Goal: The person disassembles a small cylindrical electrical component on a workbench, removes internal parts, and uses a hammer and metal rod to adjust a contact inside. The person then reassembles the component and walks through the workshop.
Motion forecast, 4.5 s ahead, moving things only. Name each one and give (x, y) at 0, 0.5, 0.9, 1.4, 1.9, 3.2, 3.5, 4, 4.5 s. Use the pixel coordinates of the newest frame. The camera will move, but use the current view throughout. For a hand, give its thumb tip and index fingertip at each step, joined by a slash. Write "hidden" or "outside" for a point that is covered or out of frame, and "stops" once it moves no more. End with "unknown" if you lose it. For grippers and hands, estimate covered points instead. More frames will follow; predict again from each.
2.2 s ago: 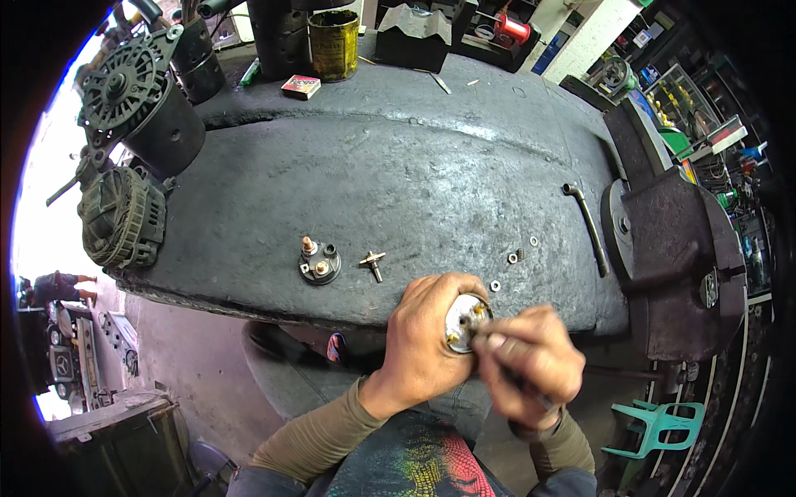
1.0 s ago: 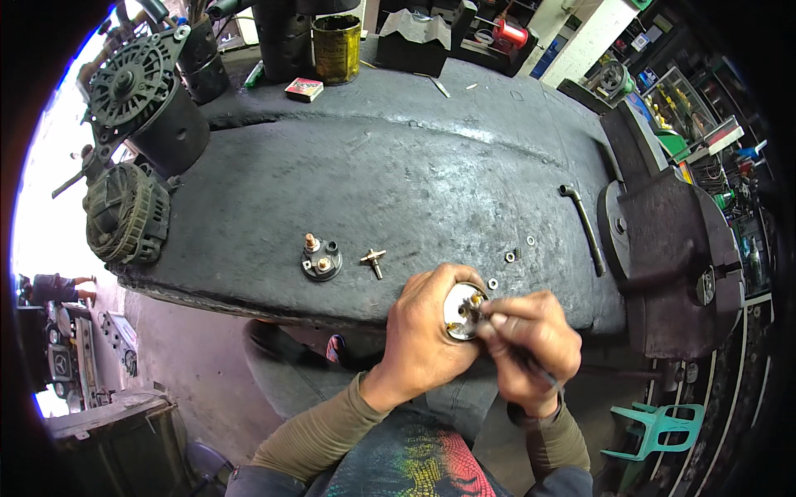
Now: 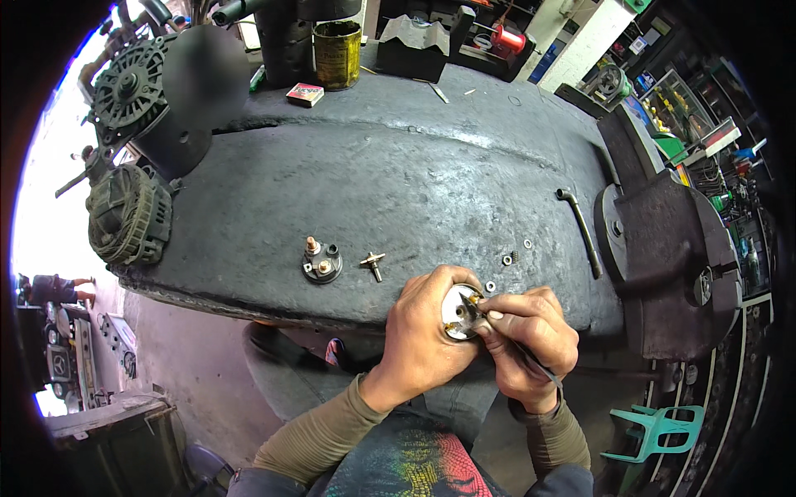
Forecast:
cylindrical metal solenoid body: (461, 312) (463, 312) (462, 312) (460, 311) (460, 306) (444, 314) (446, 317) (438, 319) (453, 317)
thin flat dark scraping blade: (510, 340) (495, 358) (493, 360) (509, 344) (507, 357) (491, 371) (488, 380) (481, 387) (496, 366)
left hand: (480, 327)/(471, 288) (482, 325)/(471, 288) (481, 325)/(469, 288) (483, 326)/(470, 288) (477, 326)/(468, 279) (469, 321)/(460, 293) (465, 320)/(449, 295) (461, 317)/(449, 294) (462, 338)/(471, 296)
right hand: (471, 341)/(477, 336) (466, 344)/(470, 335) (460, 353)/(469, 341) (477, 331)/(488, 320) (474, 344)/(490, 343) (463, 362)/(471, 348) (460, 362)/(468, 347) (456, 370)/(461, 356) (473, 350)/(485, 341)

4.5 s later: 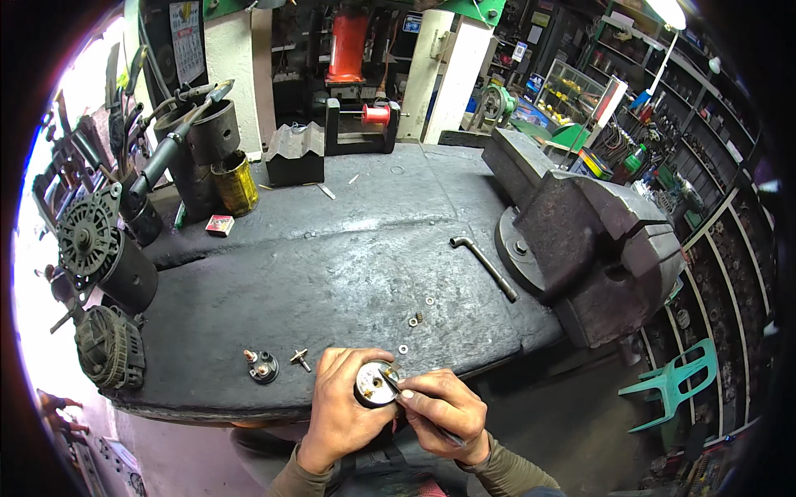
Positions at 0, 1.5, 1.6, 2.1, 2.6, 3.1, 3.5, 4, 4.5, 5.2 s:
cylindrical metal solenoid body: (377, 383) (390, 375) (390, 375) (389, 372) (388, 371) (381, 377) (379, 376) (376, 378) (384, 375) (384, 374)
thin flat dark scraping blade: (423, 413) (429, 412) (429, 409) (430, 404) (433, 409) (440, 391) (433, 392) (432, 403) (436, 408) (435, 387)
left hand: (393, 397)/(385, 362) (404, 382)/(393, 358) (404, 382)/(393, 358) (404, 378)/(392, 352) stops
right hand: (401, 404)/(402, 395) (408, 406)/(411, 398) (407, 406)/(410, 398) (412, 403)/(407, 389) (409, 401)/(407, 389) (407, 387)/(420, 378) (405, 386)/(418, 380) (397, 392)/(410, 388) (400, 398)/(409, 394) (406, 388)/(416, 383)

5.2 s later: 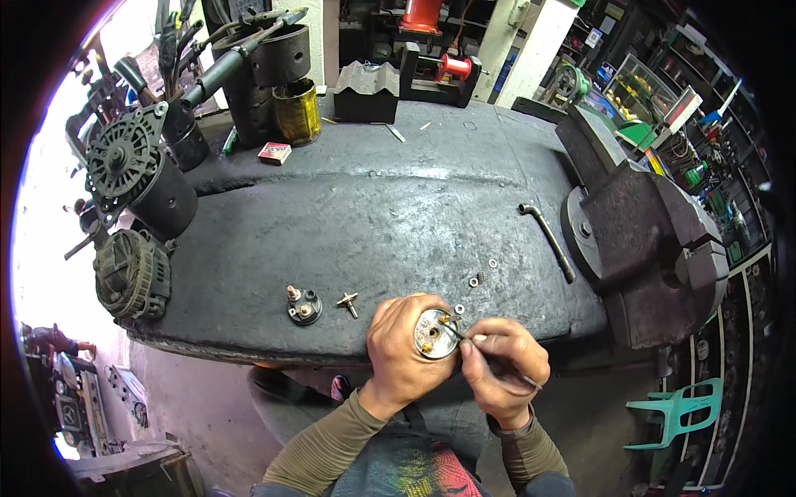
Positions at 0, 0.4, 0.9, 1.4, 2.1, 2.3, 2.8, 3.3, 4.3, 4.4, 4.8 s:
thin flat dark scraping blade: (490, 355) (490, 354) (482, 374) (482, 370) (488, 348) (486, 354) (480, 367) (480, 369) (482, 358) (479, 368) (475, 376)
right hand: (458, 352)/(472, 348) (457, 349)/(468, 346) (447, 360)/(460, 358) (449, 354)/(462, 350) (458, 340)/(472, 337) (456, 344)/(469, 341) (450, 353)/(461, 350) (446, 351)/(458, 348) (448, 348)/(458, 343) (445, 356)/(455, 347) (444, 354)/(452, 350)

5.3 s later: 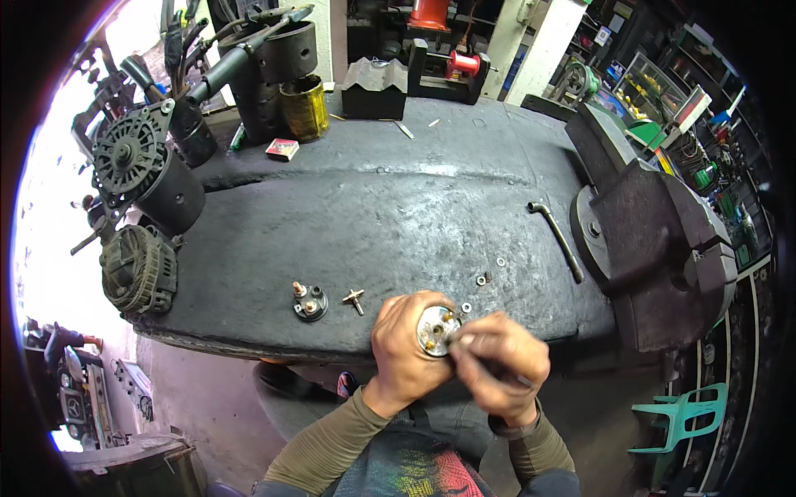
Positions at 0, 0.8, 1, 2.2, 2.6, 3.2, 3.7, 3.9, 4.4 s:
thin flat dark scraping blade: (489, 364) (482, 375) (491, 367) (514, 357) (502, 369) (493, 361) (497, 356) (504, 346) (543, 327)
left hand: (460, 333)/(444, 305) (459, 334)/(446, 304) (459, 333)/(446, 303) (458, 335)/(444, 303) (453, 356)/(448, 323) (456, 349)/(448, 313) (448, 352)/(452, 315) (442, 358)/(455, 310) (464, 358)/(459, 324)
right hand: (454, 351)/(462, 343) (452, 362)/(461, 359) (456, 359)/(463, 352) (481, 353)/(496, 346) (474, 373)/(478, 361) (467, 368)/(469, 356) (471, 360)/(473, 350) (471, 349)/(476, 338) (525, 329)/(533, 313)

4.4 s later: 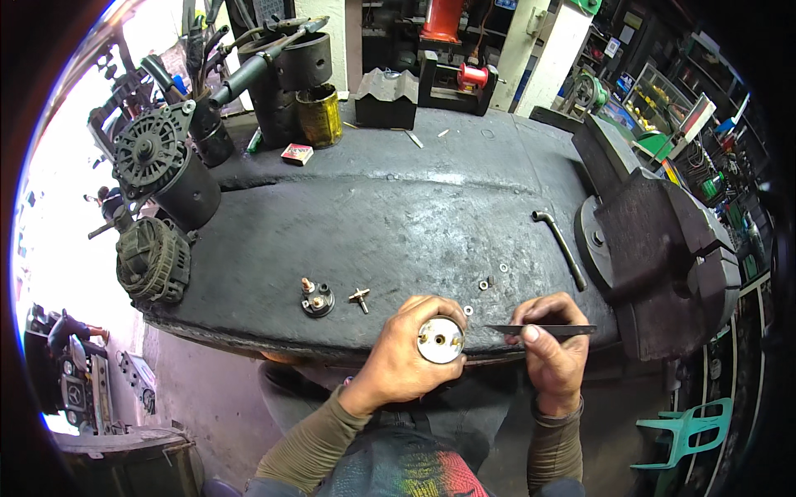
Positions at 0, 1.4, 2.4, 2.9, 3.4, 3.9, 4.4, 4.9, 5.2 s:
cylindrical metal solenoid body: (439, 340) (448, 354) (450, 352) (453, 348) (453, 348) (449, 348) (450, 347) (457, 346) (456, 344)
thin flat dark scraping blade: (541, 329) (502, 322) (496, 324) (499, 311) (500, 316) (497, 328) (509, 313) (523, 330) (526, 342)
right hand: (523, 331)/(532, 316) (472, 333)/(484, 324) (467, 340)/(481, 329) (472, 322)/(486, 315) (473, 331)/(487, 322) (471, 334)/(483, 326) (485, 320)/(499, 315) (500, 342)/(513, 331) (496, 357)/(508, 340)

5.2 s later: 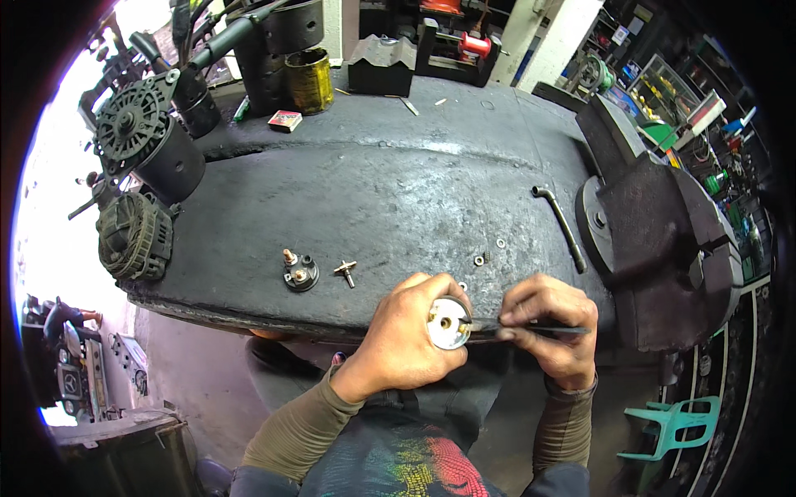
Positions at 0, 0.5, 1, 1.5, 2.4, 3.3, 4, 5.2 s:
cylindrical metal solenoid body: (448, 323) (456, 329) (427, 310) (450, 325) (461, 343) (443, 243) (149, 197) hidden
thin flat dark scraping blade: (524, 326) (520, 329) (563, 335) (553, 368) (483, 399) (534, 290) (138, 314) (80, 221)
left hand: (454, 344)/(457, 309) (452, 345)/(454, 309) (415, 263)/(420, 251) (466, 315)/(437, 287) (468, 327)/(451, 307) (480, 254)/(438, 222) (269, 408)/(262, 370) (95, 275)/(98, 278)
right hand: (491, 339)/(505, 322) (487, 341)/(503, 323) (536, 338)/(553, 329) (531, 369)/(545, 360) (452, 373)/(462, 368) (523, 279)/(524, 259) (135, 320)/(132, 294) (77, 225)/(79, 218)

